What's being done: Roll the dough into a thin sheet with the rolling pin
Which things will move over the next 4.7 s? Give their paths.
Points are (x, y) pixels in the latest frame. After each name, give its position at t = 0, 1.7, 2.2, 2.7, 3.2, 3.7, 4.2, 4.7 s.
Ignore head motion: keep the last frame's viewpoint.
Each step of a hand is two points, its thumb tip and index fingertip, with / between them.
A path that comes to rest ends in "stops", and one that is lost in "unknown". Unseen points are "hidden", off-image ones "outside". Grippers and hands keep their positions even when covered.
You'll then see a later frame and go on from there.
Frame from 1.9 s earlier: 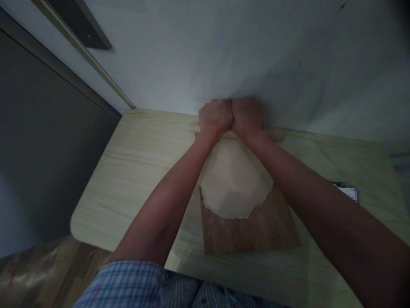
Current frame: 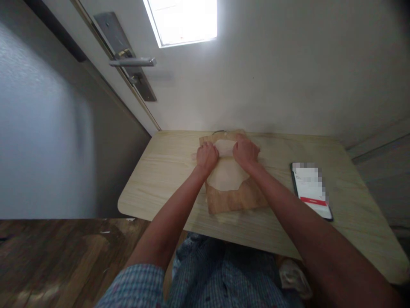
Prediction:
left hand: (214, 147)/(211, 147) (207, 143)/(201, 152) (206, 143)/(200, 150) (206, 139)/(201, 135) (207, 137)/(204, 134) (208, 141)/(206, 137) (208, 137)/(204, 133) (208, 138)/(206, 135)
right hand: (239, 144)/(235, 138) (244, 143)/(247, 147) (244, 140)/(248, 145) (243, 137)/(245, 134) (242, 134)/(243, 132) (243, 139)/(242, 136) (240, 134)/(240, 133) (241, 135)/(240, 132)

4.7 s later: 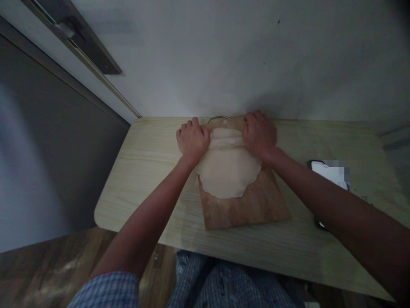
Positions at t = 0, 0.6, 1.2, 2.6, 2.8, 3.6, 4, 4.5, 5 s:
wooden rolling pin: (227, 142) (228, 140) (226, 133) (227, 136) (227, 133) (224, 126) (224, 131) (225, 141) (226, 151)
left hand: (202, 129)/(199, 124) (205, 128)/(201, 118) (205, 115)/(203, 116) (207, 125)/(205, 128) (206, 120)/(204, 125) (205, 108)/(203, 114) (207, 118)/(202, 121) (210, 143)/(204, 135) (214, 158)/(205, 151)
right hand: (247, 125)/(244, 119) (246, 126)/(242, 121) (243, 114)/(242, 116) (244, 125)/(239, 122) (244, 120)/(238, 120) (238, 111)/(237, 114) (239, 121)/(236, 119) (243, 139)/(240, 132) (247, 154)/(243, 145)

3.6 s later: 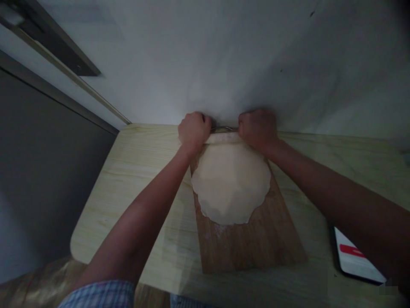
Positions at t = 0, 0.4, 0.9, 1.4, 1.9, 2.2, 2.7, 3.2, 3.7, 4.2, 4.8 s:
wooden rolling pin: (225, 138) (226, 144) (227, 158) (228, 172) (228, 156) (226, 147) (226, 141) (228, 149) (228, 164) (225, 158) (224, 152)
left hand: (204, 117)/(201, 122) (206, 130)/(201, 132) (210, 162)/(202, 150) (214, 182)/(204, 170) (217, 150)/(207, 138) (218, 127)/(207, 132) (214, 116)/(207, 125) (218, 141)/(212, 140) (219, 166)/(211, 151) (215, 134)/(207, 140) (213, 129)/(207, 129)
right hand: (242, 123)/(240, 124) (243, 135)/(239, 131) (249, 158)/(244, 148) (254, 179)/(249, 166) (244, 155)/(241, 143) (236, 141)/(231, 133) (231, 132)/(230, 134) (234, 151)/(229, 140) (238, 173)/(230, 156) (228, 142)/(225, 135) (226, 135)/(226, 132)

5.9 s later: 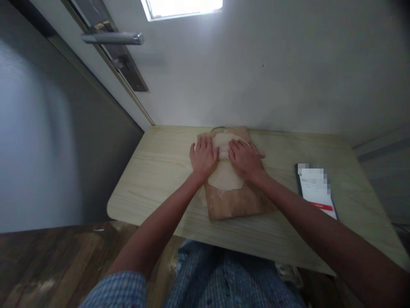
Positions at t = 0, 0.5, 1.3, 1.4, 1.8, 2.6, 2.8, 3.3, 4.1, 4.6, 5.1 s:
wooden rolling pin: (227, 155) (228, 165) (226, 158) (226, 159) (226, 162) (226, 162) (227, 156) (226, 156) (226, 161) (226, 149) (226, 158)
left hand: (217, 148)/(211, 137) (218, 171)/(211, 157) (207, 151)/(203, 141) (207, 152)/(201, 143) (202, 151)/(196, 148) (204, 150)/(199, 140) (205, 139)/(202, 135) (205, 141)/(202, 135) (205, 152)/(203, 137) (208, 133)/(205, 132) (207, 152)/(204, 141)
right hand: (230, 151)/(229, 144) (231, 173)/(229, 159) (244, 149)/(243, 138) (244, 151)/(244, 141) (251, 153)/(250, 147) (246, 149)/(245, 135) (243, 139)/(243, 127) (245, 139)/(245, 134) (243, 152)/(242, 140) (243, 134)/(242, 133) (245, 154)/(244, 145)

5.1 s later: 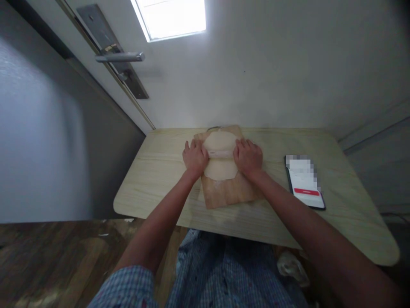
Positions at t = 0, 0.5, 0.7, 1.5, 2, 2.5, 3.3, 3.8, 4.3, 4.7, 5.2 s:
wooden rolling pin: (221, 154) (221, 154) (222, 147) (221, 152) (221, 147) (220, 144) (205, 156) (203, 154) (201, 148) (202, 153) (201, 152)
left hand: (203, 149)/(200, 140) (204, 147)/(203, 137) (207, 136)/(205, 126) (205, 149)/(201, 140) (206, 135)/(205, 131) (207, 135)/(205, 136) (197, 153)/(195, 154) (198, 145)/(197, 139) (196, 134)/(195, 137) (199, 147)/(197, 139) (200, 146)/(197, 136)
right hand: (237, 149)/(237, 142) (235, 148)/(233, 139) (234, 137)/(231, 129) (234, 149)/(233, 142) (231, 135)/(230, 134) (231, 134)/(231, 136) (212, 158)/(213, 151) (210, 140)/(210, 132) (208, 131)/(209, 131) (211, 144)/(210, 137) (209, 143)/(208, 135)

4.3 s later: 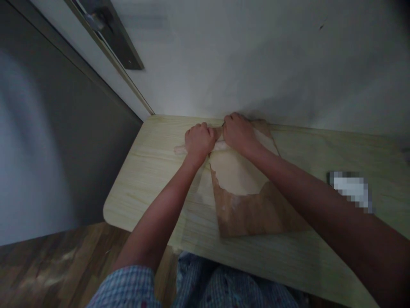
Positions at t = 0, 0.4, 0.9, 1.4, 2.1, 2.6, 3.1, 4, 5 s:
wooden rolling pin: (214, 147) (216, 156) (215, 155) (214, 142) (215, 155) (216, 150) (214, 142) (212, 133) (219, 162)
left hand: (210, 129)/(207, 132) (214, 149)/(210, 136) (215, 147)/(210, 132) (212, 120)/(210, 127) (216, 153)/(210, 137) (216, 140)/(212, 134) (213, 125)/(210, 131) (213, 108)/(209, 119) (211, 163)/(207, 158)
right hand: (227, 126)/(226, 125) (230, 147)/(229, 135) (229, 144)/(226, 131) (225, 124)/(222, 124) (227, 151)/(226, 139) (225, 140)/(224, 136) (221, 125)/(223, 128) (215, 109)/(221, 116) (234, 169)/(229, 163)

